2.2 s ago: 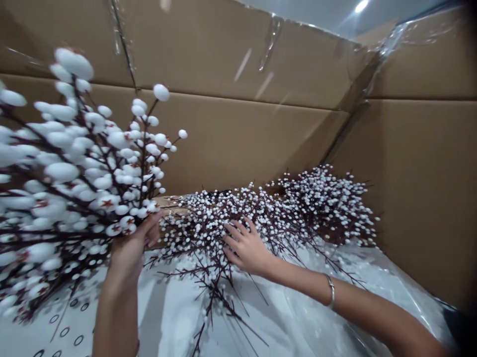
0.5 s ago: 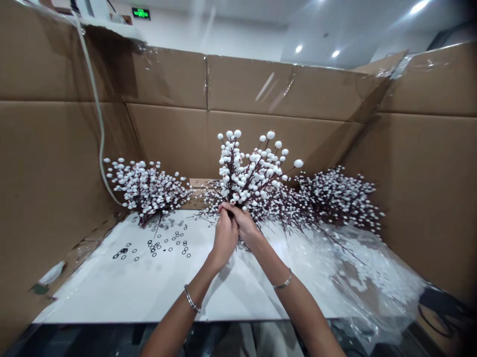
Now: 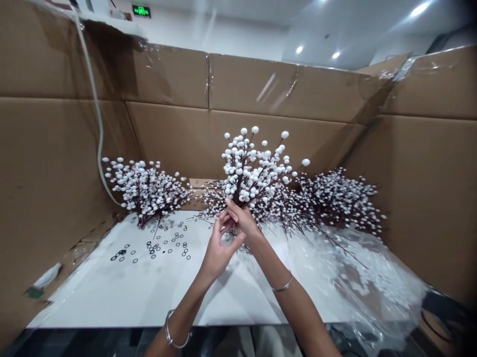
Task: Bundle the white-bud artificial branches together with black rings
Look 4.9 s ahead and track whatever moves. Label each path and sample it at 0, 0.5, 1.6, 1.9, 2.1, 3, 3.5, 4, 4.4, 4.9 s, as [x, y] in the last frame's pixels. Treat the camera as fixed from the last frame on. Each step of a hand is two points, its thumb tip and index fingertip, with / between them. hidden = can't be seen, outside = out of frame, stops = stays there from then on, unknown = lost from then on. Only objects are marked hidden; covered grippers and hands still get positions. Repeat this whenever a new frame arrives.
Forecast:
bunch of white-bud branches: [255, 174] [253, 173] [255, 172] [255, 174] [254, 173] [274, 174] [274, 177] [271, 179] [260, 180] [260, 180]
left hand: [243, 232]/[233, 214] [226, 231]/[228, 225] [236, 235]/[225, 225] [236, 229]/[225, 225] [236, 231]/[226, 226] [251, 239]/[238, 226] [252, 238]/[239, 231] [255, 243]/[244, 233] [246, 234]/[239, 234] [246, 245]/[239, 234]
right hand: [228, 198]/[236, 219] [230, 196]/[242, 215] [227, 198]/[241, 218] [228, 200]/[241, 220] [228, 199]/[242, 220] [242, 199]/[251, 218] [245, 201]/[257, 228] [251, 202]/[244, 207] [244, 205]/[242, 210] [243, 207]/[238, 217]

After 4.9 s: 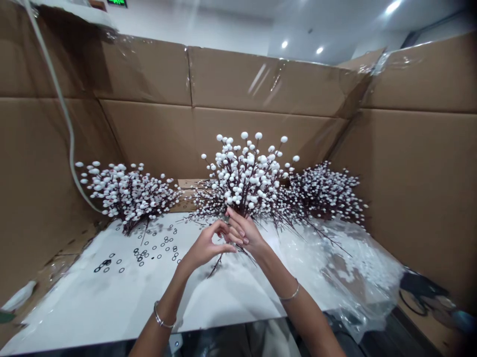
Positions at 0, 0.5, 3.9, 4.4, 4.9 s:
bunch of white-bud branches: [246, 178] [227, 187] [258, 202] [261, 201] [286, 196]
bunch of white-bud branches: [130, 193] [130, 193] [128, 163] [125, 158] [130, 189]
left hand: [235, 245]/[228, 234] [234, 228]/[230, 223] [124, 198]/[121, 206] [122, 197]/[121, 204] [135, 221]/[134, 227]
right hand: [229, 207]/[226, 218] [212, 221]/[217, 231] [229, 231]/[231, 238] [231, 230]/[233, 236] [252, 215]/[250, 222]

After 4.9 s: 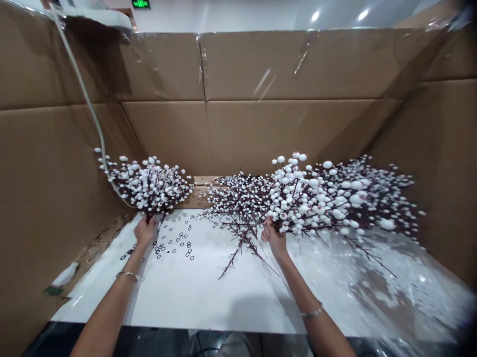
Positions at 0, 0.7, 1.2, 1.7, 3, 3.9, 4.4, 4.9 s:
bunch of white-bud branches: [309, 198] [327, 200] [338, 198] [355, 202] [346, 198] [337, 196] [334, 197] [332, 196]
bunch of white-bud branches: [149, 185] [150, 188] [151, 190] hidden [158, 180] [158, 186] stops
single white-bud branch: hidden hidden hidden hidden [117, 175] [112, 174] [118, 165] [100, 185]
right hand: [267, 218]/[265, 225] [281, 213]/[279, 221] [287, 211]/[285, 221] [299, 210]/[295, 220] [292, 211]/[289, 221] [287, 213]/[285, 222] stops

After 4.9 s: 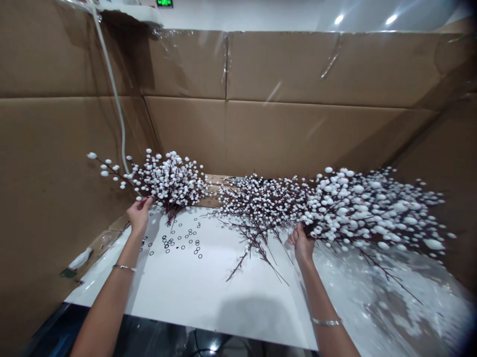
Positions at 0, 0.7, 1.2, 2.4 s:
single white-bud branch: [118, 176] [133, 174] [142, 175] [145, 178]
left hand: [151, 198]/[149, 198] [158, 198]/[157, 196] [161, 199]/[160, 197] [165, 203]/[164, 203]

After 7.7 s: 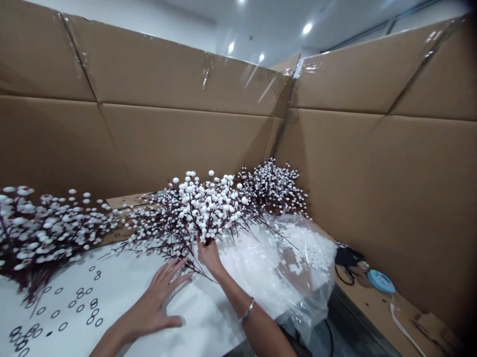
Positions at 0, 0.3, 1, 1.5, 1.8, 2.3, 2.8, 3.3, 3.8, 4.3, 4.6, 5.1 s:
bunch of white-bud branches: hidden [218, 205] [219, 205] [217, 212] [216, 213] [215, 214] [212, 217] [209, 215] [206, 214] [207, 215] [198, 217] [181, 216]
thin dark twig with small buds: hidden hidden [174, 280] [179, 271] hidden hidden hidden hidden hidden hidden hidden hidden
left hand: [181, 317]/[190, 273] [188, 289]/[197, 269] [180, 276]/[187, 266] [187, 269]/[188, 260] [192, 275]/[191, 262] [196, 278]/[190, 266] [189, 277]/[190, 259] [188, 275]/[194, 272] [186, 274]/[191, 260] [186, 276]/[191, 274] [185, 274]/[192, 264] [181, 285]/[180, 302]

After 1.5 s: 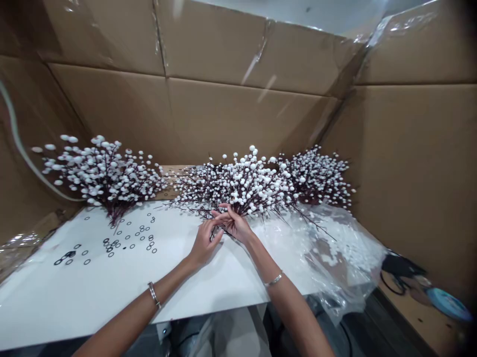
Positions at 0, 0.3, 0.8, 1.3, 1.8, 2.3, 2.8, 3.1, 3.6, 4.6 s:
bunch of white-bud branches: [255, 186] [254, 186] [253, 187] [249, 190] [247, 187] [245, 186] [245, 188] [238, 186] [226, 180] [242, 181]
left hand: [222, 230]/[222, 223] [226, 236]/[225, 226] [229, 239]/[224, 229] [222, 238]/[224, 224] [223, 235]/[227, 235] [221, 234]/[225, 225] [219, 237]/[222, 238] [220, 233]/[226, 228] [221, 237]/[216, 252] [226, 240]/[235, 256]
right hand: [228, 204]/[221, 207] [227, 206]/[220, 207] [225, 209]/[221, 210] [216, 215]/[210, 222] [212, 216]/[210, 218] [209, 218]/[210, 220] [208, 218]/[207, 213] [208, 220]/[207, 230] [213, 232]/[208, 234] [218, 216]/[206, 219]

